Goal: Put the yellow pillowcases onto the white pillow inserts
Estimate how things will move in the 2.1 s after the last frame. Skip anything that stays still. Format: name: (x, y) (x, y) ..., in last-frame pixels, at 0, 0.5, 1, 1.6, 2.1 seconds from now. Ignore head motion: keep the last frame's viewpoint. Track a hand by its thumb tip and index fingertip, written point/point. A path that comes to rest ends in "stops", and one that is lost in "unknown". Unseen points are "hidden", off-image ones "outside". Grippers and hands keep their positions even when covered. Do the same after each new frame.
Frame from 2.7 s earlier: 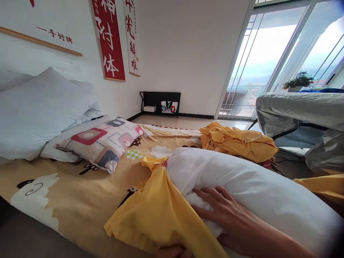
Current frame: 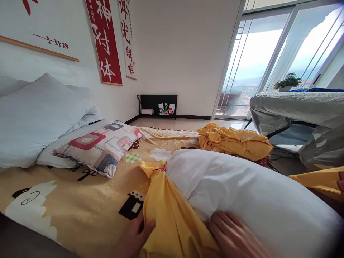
yellow pillowcase: (169, 219) (168, 211) (171, 203) (167, 207) (149, 195)
white pillow insert: (250, 199) (267, 205) stops
left hand: (154, 218)/(155, 217) (153, 199)/(151, 189) (155, 196)/(155, 199) (138, 188)/(140, 188) (198, 232)/(204, 221)
right hand: (206, 242)/(207, 236) (202, 235)/(197, 240) (201, 228)/(202, 210) (233, 251)/(232, 241) (223, 250)/(202, 224)

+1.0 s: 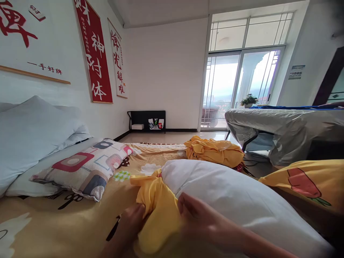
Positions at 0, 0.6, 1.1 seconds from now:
yellow pillowcase: (159, 214) (156, 220) (138, 209)
left hand: (144, 211)/(145, 216) (128, 207)/(130, 206) (182, 237)/(186, 226)
right hand: (178, 226)/(180, 212) (210, 248)/(209, 239) (201, 248)/(185, 229)

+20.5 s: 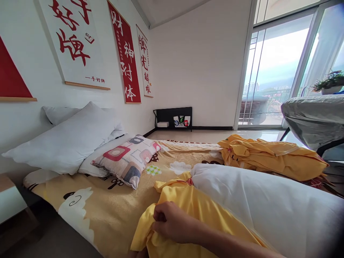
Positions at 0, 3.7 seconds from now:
yellow pillowcase: (191, 215) (175, 223)
right hand: (157, 230)/(159, 227) (160, 208)/(157, 205)

